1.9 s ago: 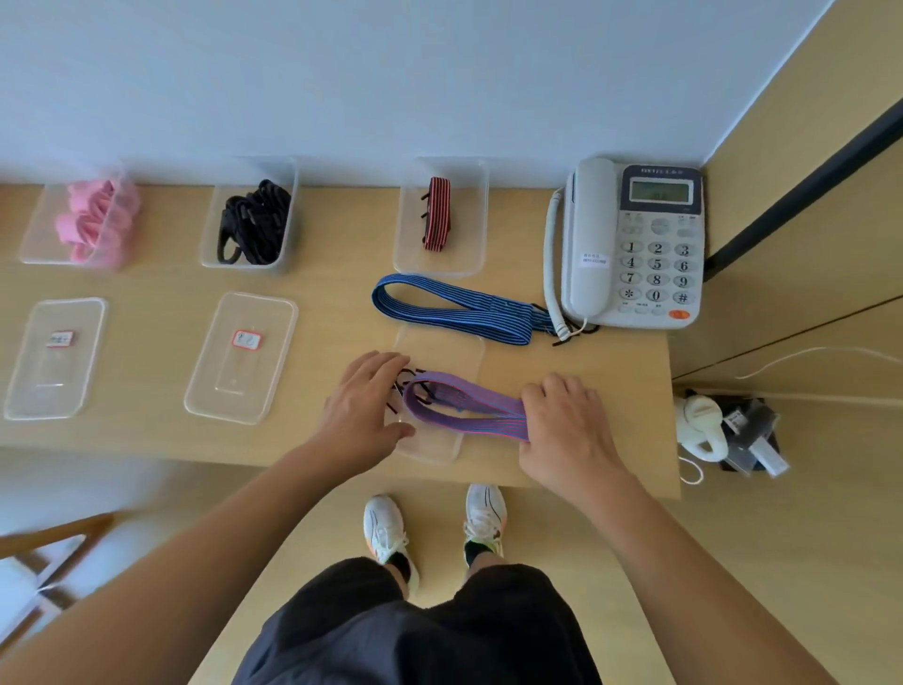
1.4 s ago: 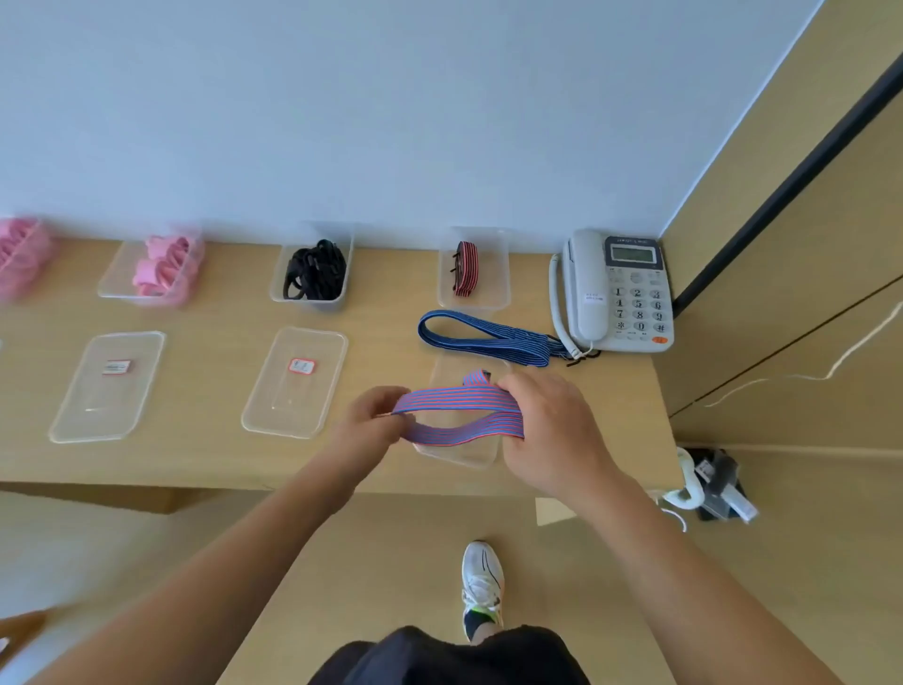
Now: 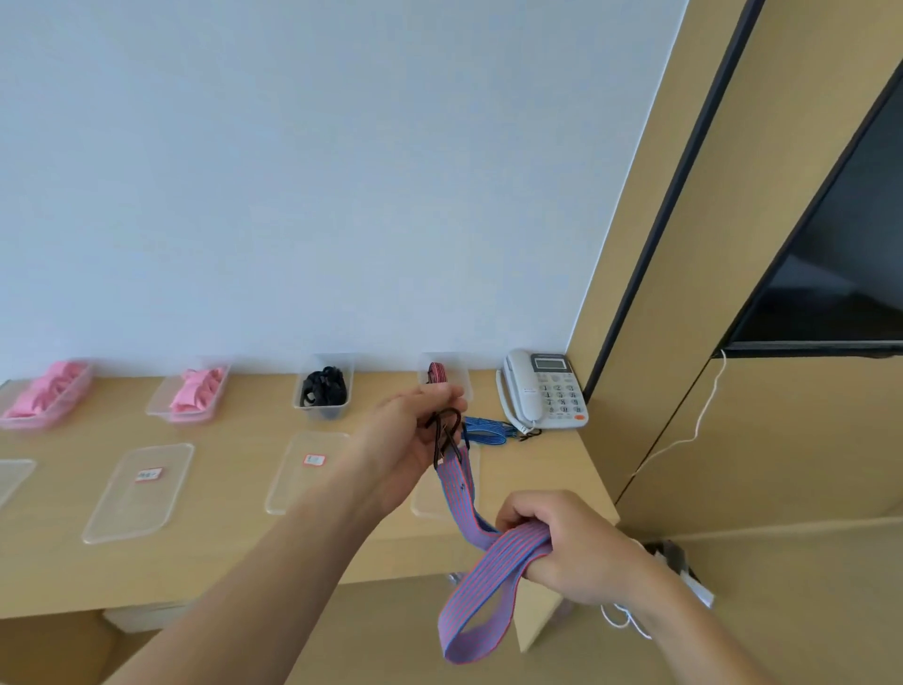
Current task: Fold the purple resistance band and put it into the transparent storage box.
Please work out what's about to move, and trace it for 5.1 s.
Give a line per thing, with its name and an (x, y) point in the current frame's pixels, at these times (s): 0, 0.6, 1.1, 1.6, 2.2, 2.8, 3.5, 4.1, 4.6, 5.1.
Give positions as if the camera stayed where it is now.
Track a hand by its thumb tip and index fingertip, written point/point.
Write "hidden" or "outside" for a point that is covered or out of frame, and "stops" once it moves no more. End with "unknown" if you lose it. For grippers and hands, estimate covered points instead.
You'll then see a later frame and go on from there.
purple striped elastic band with black hooks: (487, 544) (530, 583) (522, 531) (504, 509) (526, 500) (506, 463) (493, 440) (512, 432) (509, 437) (522, 449)
left hand: (449, 396)/(463, 397) (475, 351)/(488, 405) (504, 400)/(516, 401) (506, 374)/(519, 387) (506, 343)/(523, 361) (548, 381)/(559, 361) (503, 337)/(518, 342) (513, 394)/(541, 325) (508, 372)/(532, 336) (530, 372)/(533, 382)
right hand: (514, 560)/(509, 550) (495, 546)/(492, 475) (532, 434)/(515, 443) (564, 405)/(546, 426) (547, 394)/(523, 400) (551, 318)/(547, 317) (579, 273)/(543, 270) (520, 372)/(537, 286) (522, 383)/(534, 290) (551, 312)/(557, 306)

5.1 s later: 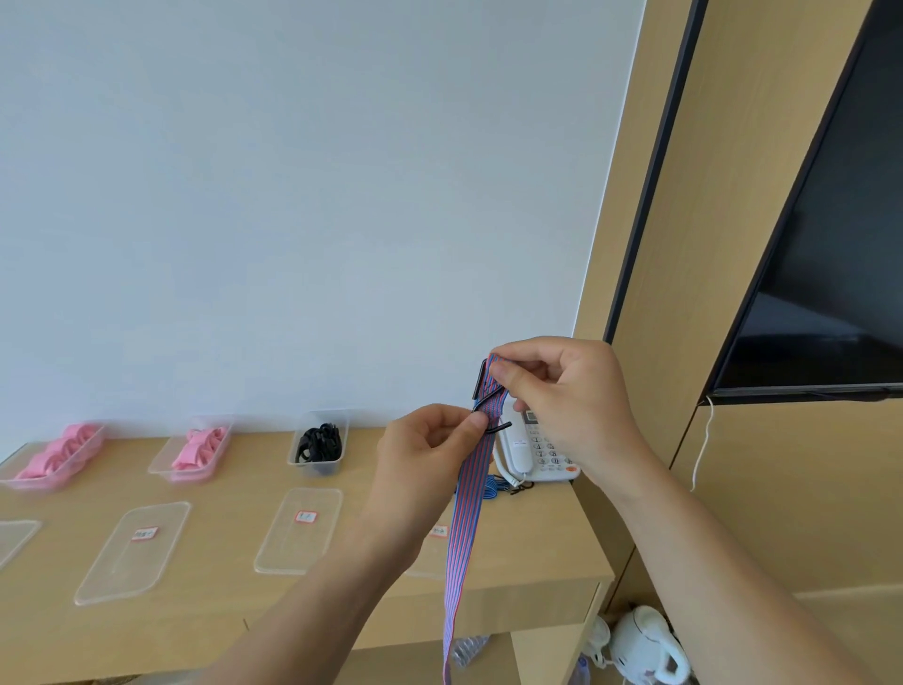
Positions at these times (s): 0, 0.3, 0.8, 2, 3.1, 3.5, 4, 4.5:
purple striped elastic band with black hooks: (470, 487) (478, 486) (471, 486) (474, 477) (485, 466) (495, 459) (489, 460) (485, 458)
left hand: (479, 416)/(483, 426) (489, 428)/(492, 428) (474, 413)/(484, 429) (470, 412)/(483, 393) (498, 440)/(497, 403) (492, 427)/(514, 399) (484, 430)/(508, 423) (483, 410)/(497, 422)
right hand: (491, 362)/(490, 356) (498, 360)/(498, 354) (499, 382)/(490, 366) (483, 443)/(481, 435) (497, 396)/(494, 354) (502, 393)/(496, 350) (508, 391)/(502, 352) (522, 368)/(511, 361)

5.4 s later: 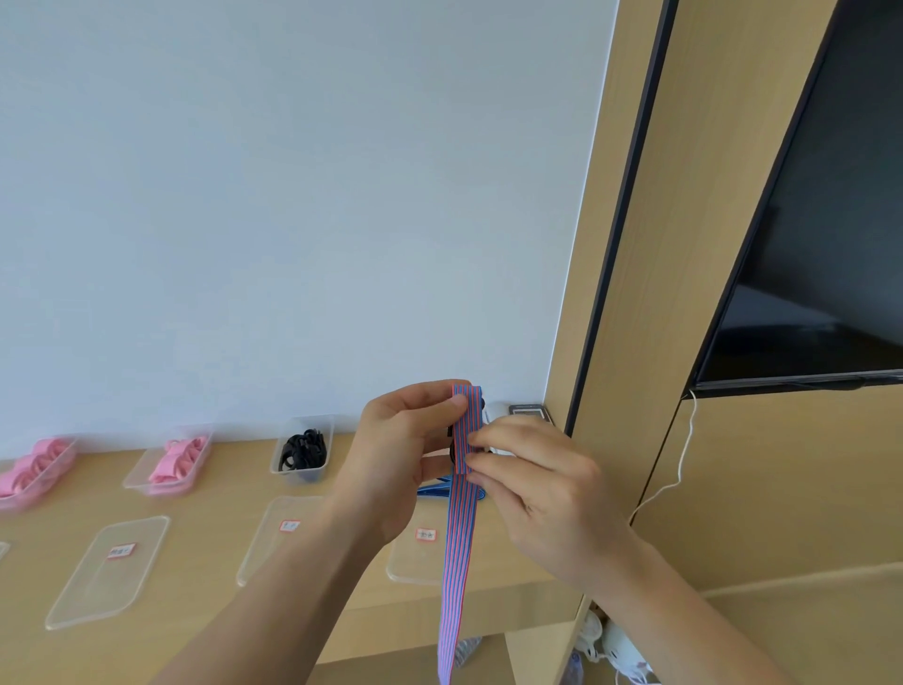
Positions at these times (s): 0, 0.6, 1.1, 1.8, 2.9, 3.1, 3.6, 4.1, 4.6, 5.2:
purple striped elastic band with black hooks: (464, 473) (466, 474) (480, 449) (465, 454) (470, 468) (469, 467) (467, 466) (468, 453) (470, 444) (472, 434)
left hand: (460, 407)/(476, 402) (462, 406)/(460, 396) (479, 411)/(491, 417) (472, 409)/(477, 415) (457, 382)/(488, 404) (460, 385)/(489, 399) (458, 409)/(479, 393) (458, 399)/(478, 410) (462, 419)/(476, 403) (470, 404)/(486, 432)
right hand: (479, 453)/(474, 449) (469, 432)/(466, 398) (492, 394)/(490, 356) (503, 368)/(493, 356) (488, 449)/(481, 421) (487, 449)/(478, 424) (477, 423)/(473, 379) (475, 409)/(470, 350) (477, 392)/(480, 328) (483, 386)/(490, 318)

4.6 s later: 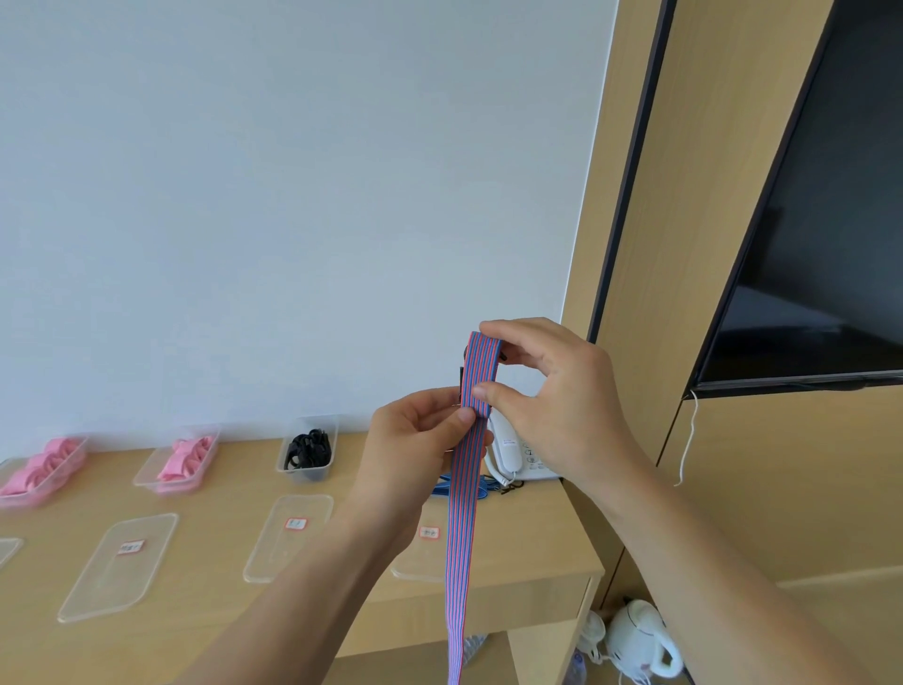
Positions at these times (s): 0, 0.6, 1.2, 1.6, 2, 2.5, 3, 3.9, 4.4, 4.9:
left hand: (463, 414)/(477, 399) (471, 399)/(486, 427) (453, 384)/(487, 404) (463, 375)/(493, 380) (474, 402)/(489, 368) (477, 403)/(481, 363) (488, 408)/(491, 394) (486, 397)/(496, 409) (481, 403)/(493, 394) (458, 384)/(496, 375)
right hand: (477, 388)/(481, 326) (483, 382)/(490, 317) (500, 380)/(483, 359) (483, 433)/(478, 420) (486, 437)/(476, 425) (489, 401)/(477, 353) (502, 385)/(498, 336) (512, 373)/(504, 358) (501, 403)/(492, 381) (492, 432)/(485, 396)

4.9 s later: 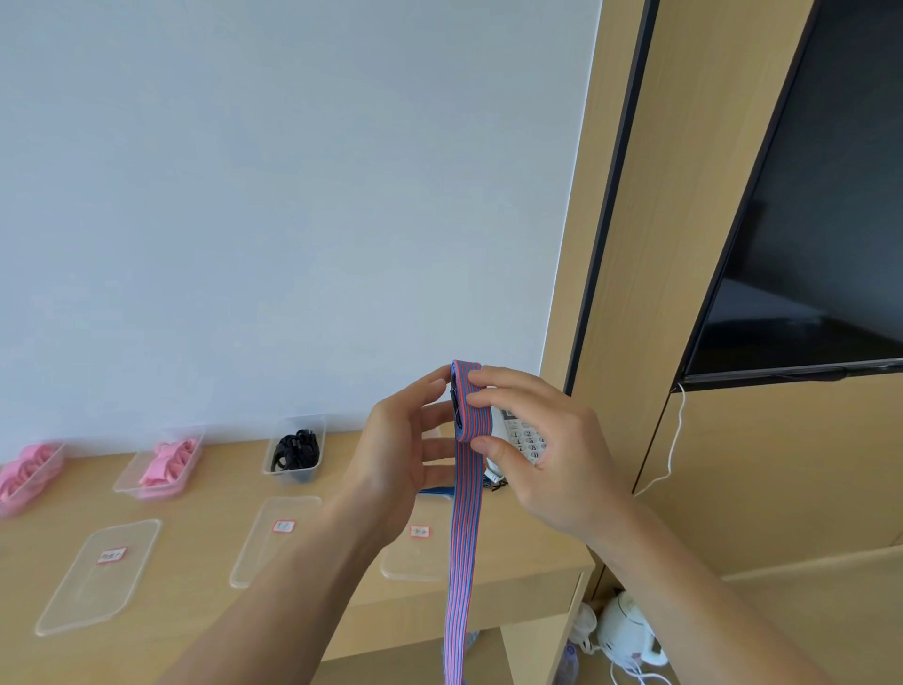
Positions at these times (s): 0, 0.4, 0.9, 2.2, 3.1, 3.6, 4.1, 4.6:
purple striped elastic band with black hooks: (470, 438) (466, 443) (466, 446) (473, 428) (467, 423) (463, 442) (459, 447) (467, 457)
left hand: (444, 384)/(483, 374) (455, 396)/(483, 371) (460, 408)/(475, 386) (468, 438)/(481, 429) (443, 410)/(475, 420) (442, 371)/(478, 399) (449, 386)/(474, 393) (460, 393)/(479, 397)
right hand: (479, 432)/(472, 395) (474, 439)/(466, 409) (469, 414)/(461, 357) (482, 385)/(474, 355) (492, 391)/(483, 361) (478, 446)/(472, 419) (469, 454)/(461, 434) (470, 434)/(470, 368)

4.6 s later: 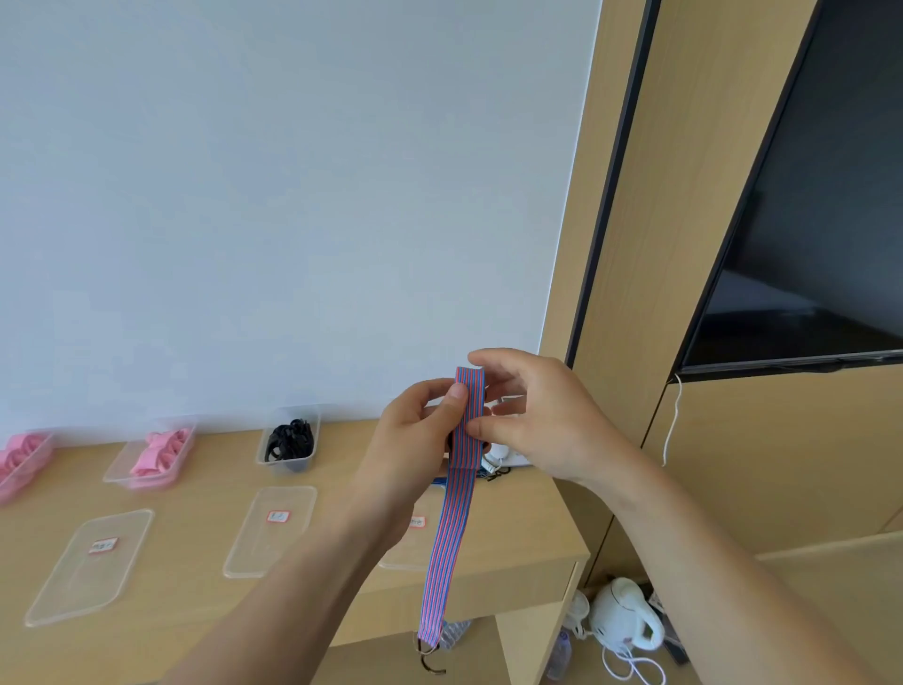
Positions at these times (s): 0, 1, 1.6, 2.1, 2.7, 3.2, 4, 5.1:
purple striped elastic band with black hooks: (464, 449) (473, 417) (468, 412) (460, 411) (457, 422) (461, 430) (475, 414) (463, 410)
left hand: (458, 383)/(477, 388) (463, 428)/(473, 407) (459, 419)/(470, 422) (439, 381)/(475, 403) (450, 362)/(481, 375) (456, 380)/(477, 367) (471, 405)/(488, 425) (439, 393)/(479, 419)
right hand: (467, 426)/(467, 358) (471, 384)/(481, 342) (490, 377)/(482, 352) (477, 415)/(474, 367) (473, 433)/(465, 400) (476, 403)/(471, 359) (485, 392)/(494, 331) (495, 393)/(478, 373)

